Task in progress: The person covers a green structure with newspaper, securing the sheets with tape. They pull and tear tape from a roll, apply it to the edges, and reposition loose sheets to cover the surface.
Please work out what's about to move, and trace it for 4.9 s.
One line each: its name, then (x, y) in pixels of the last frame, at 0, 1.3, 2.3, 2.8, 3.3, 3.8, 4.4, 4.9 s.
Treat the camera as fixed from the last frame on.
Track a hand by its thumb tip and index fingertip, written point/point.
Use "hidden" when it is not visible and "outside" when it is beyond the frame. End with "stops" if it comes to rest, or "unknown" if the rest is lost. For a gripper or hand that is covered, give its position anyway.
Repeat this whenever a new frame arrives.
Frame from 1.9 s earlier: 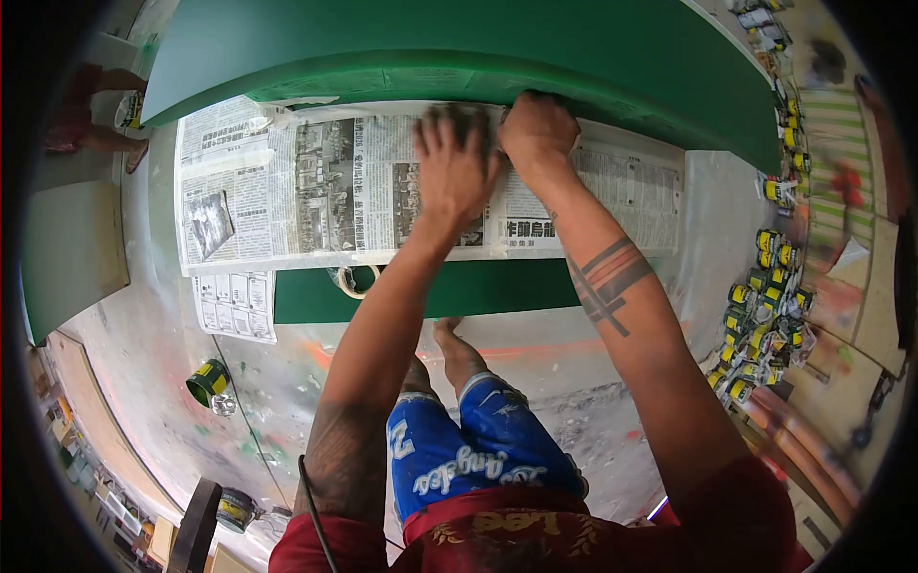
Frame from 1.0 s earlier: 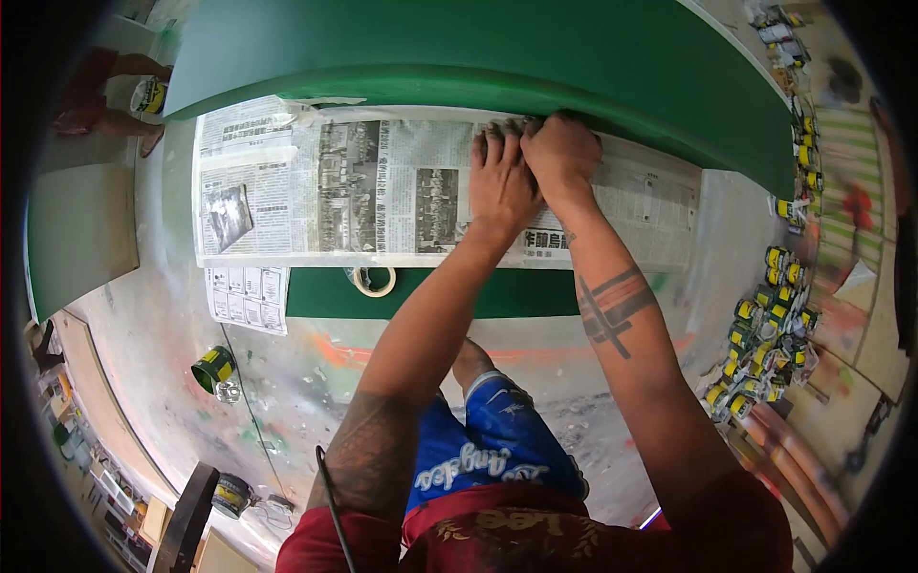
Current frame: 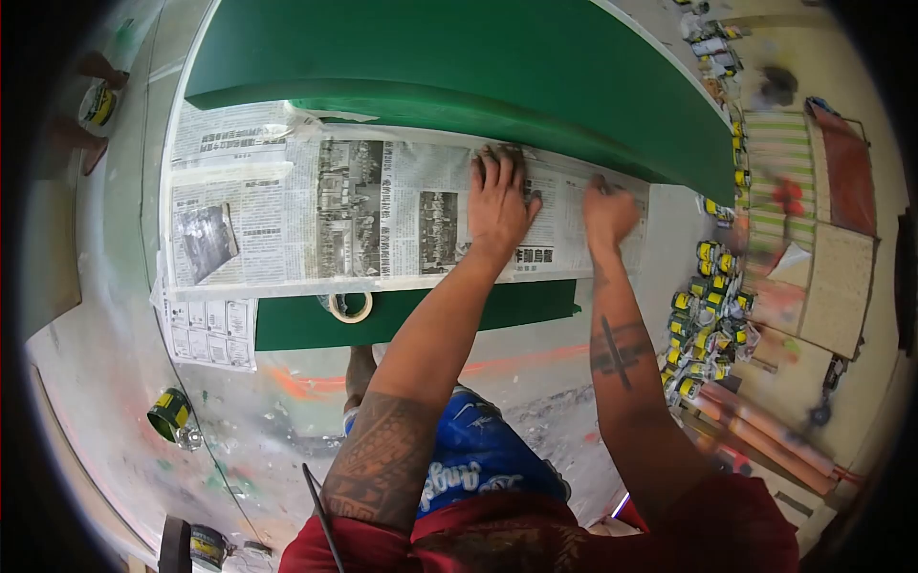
roll of masking tape: hidden (342, 225) (309, 208) (320, 215) (340, 220) (341, 224) (309, 243) (285, 247)
left hand: (539, 194)/(519, 147) (324, 234)/(317, 200) (272, 236)/(272, 226) (281, 240)/(277, 226) (301, 244)/(298, 236) (301, 247)/(297, 235) (274, 236)/(271, 227) (238, 164)/(240, 166)
right hand: (600, 173)/(603, 192) (340, 259)/(339, 225) (299, 257)/(287, 220) (306, 265)/(295, 230) (327, 270)/(315, 233) (332, 272)/(320, 236) (291, 260)/(298, 254) (258, 270)/(275, 261)

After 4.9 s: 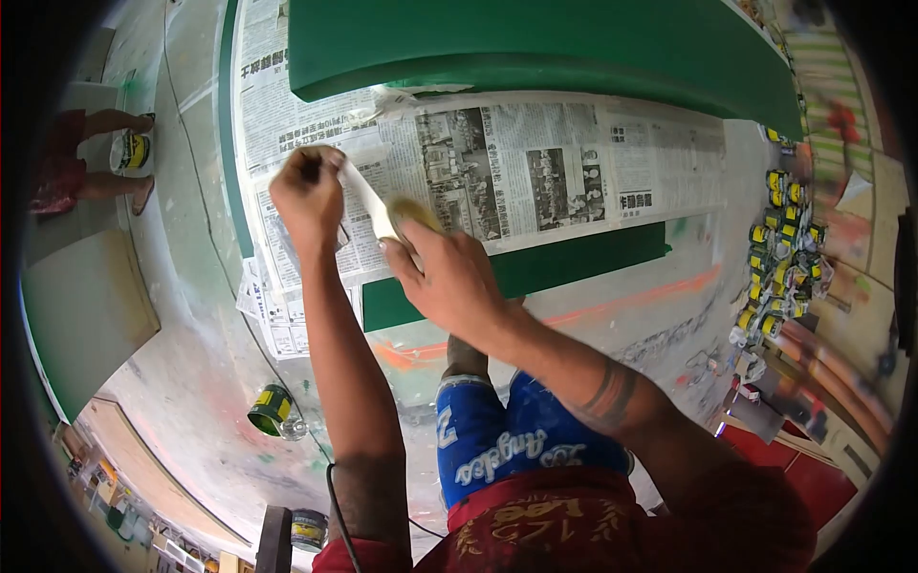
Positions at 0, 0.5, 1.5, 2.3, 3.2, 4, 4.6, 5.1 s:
roll of masking tape: (409, 226) (444, 214) (434, 198) (440, 185) (459, 175) (431, 158) (572, 288) hidden
left hand: (334, 155)/(336, 156) (348, 79)/(343, 72) (383, 133)/(354, 83) (385, 153)/(352, 82) (378, 157)/(350, 84) (383, 158)/(355, 80) (369, 118)/(352, 89) (468, 126)/(402, 112)
right hand: (389, 254)/(404, 241) (413, 186)/(420, 205) (404, 172)/(421, 153) (397, 168)/(419, 164) (389, 173)/(391, 161) (395, 202)/(385, 182) (524, 310)/(525, 296) (548, 351)/(547, 339)

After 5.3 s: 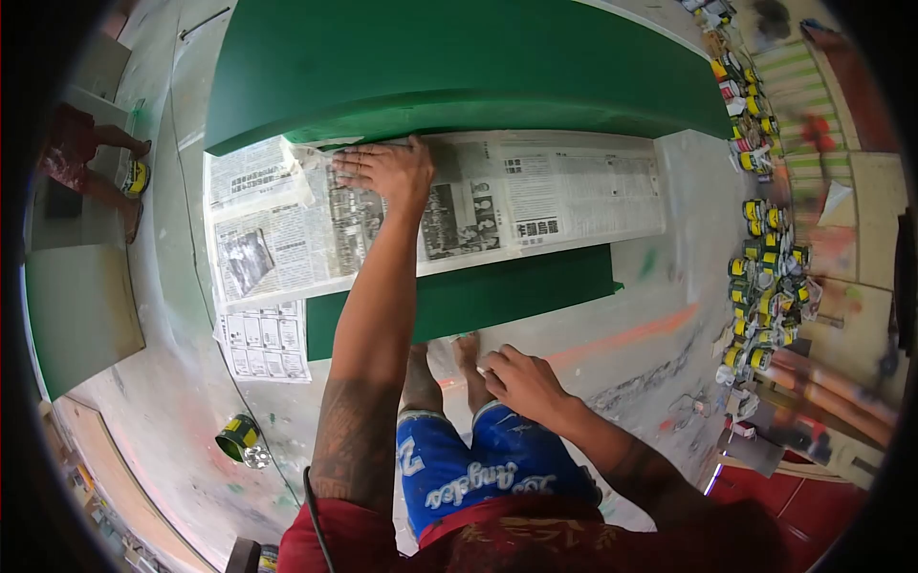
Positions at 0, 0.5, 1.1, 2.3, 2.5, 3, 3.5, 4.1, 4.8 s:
roll of masking tape: hidden hidden (476, 385) (211, 462) (205, 457) (171, 413) (124, 384) (67, 311) (79, 176)
folded newspaper with small portraits: (267, 341) (267, 341) (267, 341) (267, 341) (267, 341) (261, 320) (273, 318) (186, 317) (88, 115)
left hand: (411, 133)/(347, 145) (535, 160)/(490, 153) unknown
right hand: (490, 377)/(490, 362) (565, 384)/(566, 378) (480, 390)/(476, 376) (211, 435)/(212, 432) (224, 361)/(231, 357) (220, 343)/(237, 332) (235, 330)/(244, 334) (147, 317)/(153, 314) (67, 136)/(72, 130)

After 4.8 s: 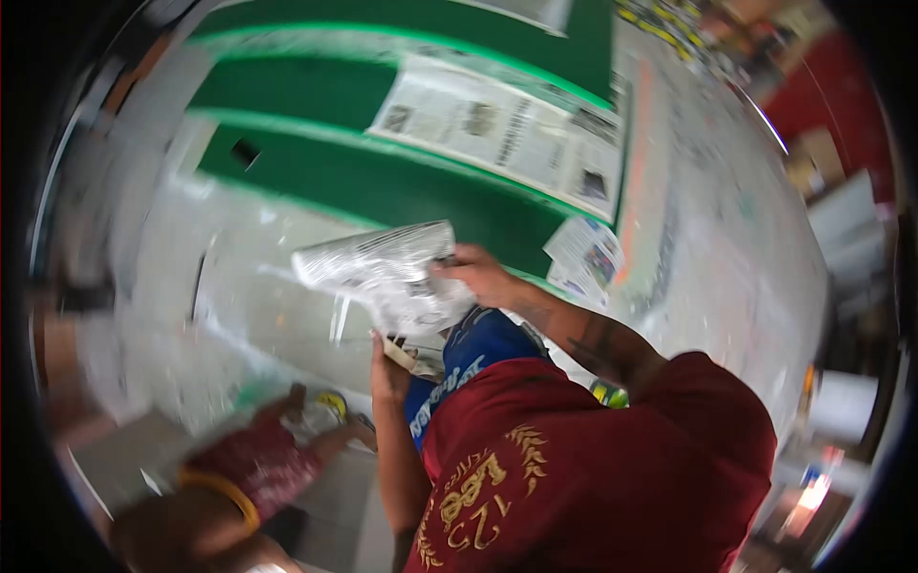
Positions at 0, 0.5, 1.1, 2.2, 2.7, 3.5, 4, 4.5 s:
roll of masking tape: (407, 355) (374, 318) (405, 216) (421, 276) (391, 252) (384, 269) (348, 280) (431, 281)
folded newspaper with small portraits: (384, 272) (428, 265) (457, 231) (442, 219) stops
large newspaper sheet with dark photo: (585, 255) (585, 255) (587, 250) (534, 219) (398, 199) (397, 218) (401, 248) (463, 208)
left hand: (369, 334)/(390, 326) (376, 298)/(379, 297) (421, 217)/(405, 219) (426, 255)/(433, 266) (412, 253)/(410, 255) (404, 282)/(395, 273) (363, 280)/(363, 286) (437, 266)/(440, 277)
right hand: (431, 271)/(425, 266) (475, 290)/(471, 291) (552, 260)/(564, 243) (523, 264)/(528, 261) (438, 291)/(439, 281) (395, 232)/(408, 240) (420, 225)/(421, 235) (497, 243)/(500, 249)

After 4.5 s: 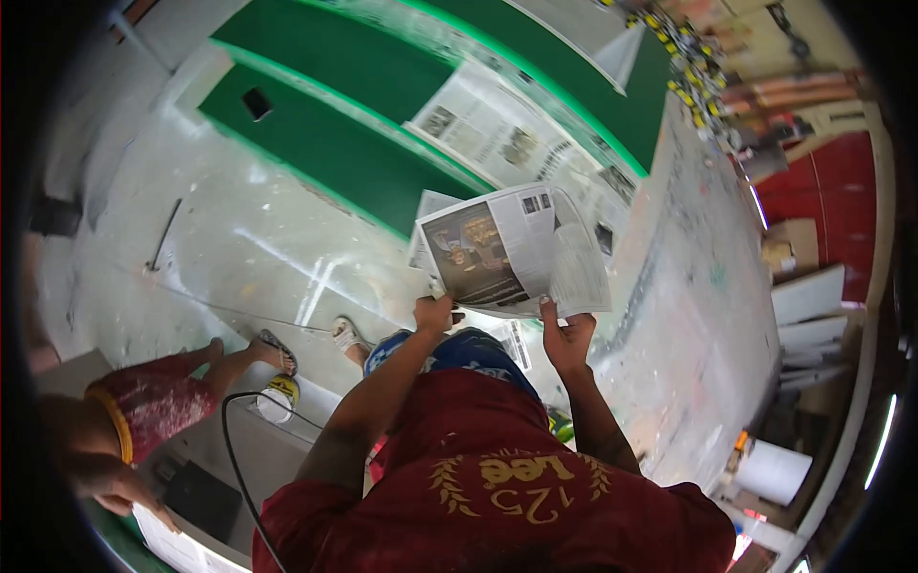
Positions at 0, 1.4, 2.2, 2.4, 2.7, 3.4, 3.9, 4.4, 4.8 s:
roll of masking tape: (442, 304) (518, 281) (461, 257) (458, 242) (469, 234) (359, 185) (262, 96) (209, 3) outside
large newspaper sheet with dark photo: (509, 251) (648, 256) (677, 327) (680, 337) (674, 302) (452, 141) (323, 13) outside outside
folded newspaper business section: hidden hidden (510, 263) (504, 263) (493, 250) stops
left hand: (453, 291)/(451, 301) (531, 291)/(528, 277) (479, 249)/(471, 257) (476, 238)/(470, 239) (482, 240)/(488, 236) (383, 240)/(397, 181) (289, 95)/(288, 103) (230, 6)/(225, 7) outside
right hand: (546, 300)/(544, 305) (711, 253)/(714, 242) (814, 317)/(815, 304) (783, 297)/(783, 285) (740, 247)/(739, 234) (425, 21)/(446, 15) outside outside outside

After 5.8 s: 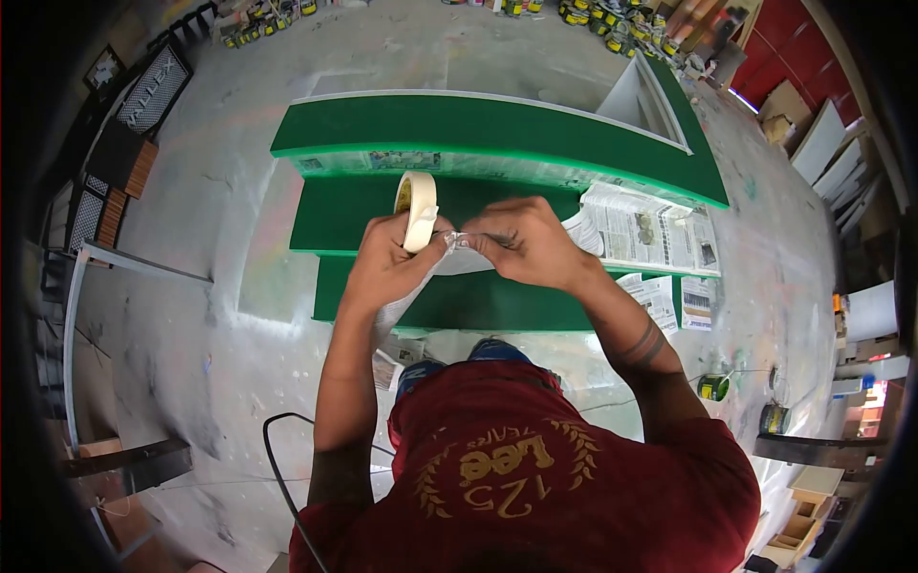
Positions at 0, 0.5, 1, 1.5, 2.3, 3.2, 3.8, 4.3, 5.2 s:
roll of masking tape: (416, 211) (428, 193) (400, 190) (317, 200) (278, 262) (540, 285) (484, 253) (426, 221) (437, 222)
large newspaper sheet with dark photo: (459, 255) (518, 238) (588, 227) (608, 218) (649, 279) (637, 257) (542, 245) (524, 216) (508, 216)
torn newspaper half sheet: hidden (450, 286) (500, 272) (506, 255) (434, 243) (492, 281) (500, 253) stops
left hand: (445, 237)/(445, 235) (472, 238)/(462, 218) (438, 228)/(423, 226) (350, 200)/(340, 200) (299, 255)/(291, 252) (556, 300)/(551, 286) (417, 290)/(435, 277) (447, 225)/(438, 224) (466, 222)/(451, 216)
right hand: (473, 243)/(469, 238) (541, 234)/(540, 226) (606, 186)/(603, 181) (677, 172)/(671, 179) (754, 250)/(749, 256) (723, 198)/(716, 193) (640, 213)/(633, 216) (620, 204)/(618, 208) (602, 193)/(604, 200)

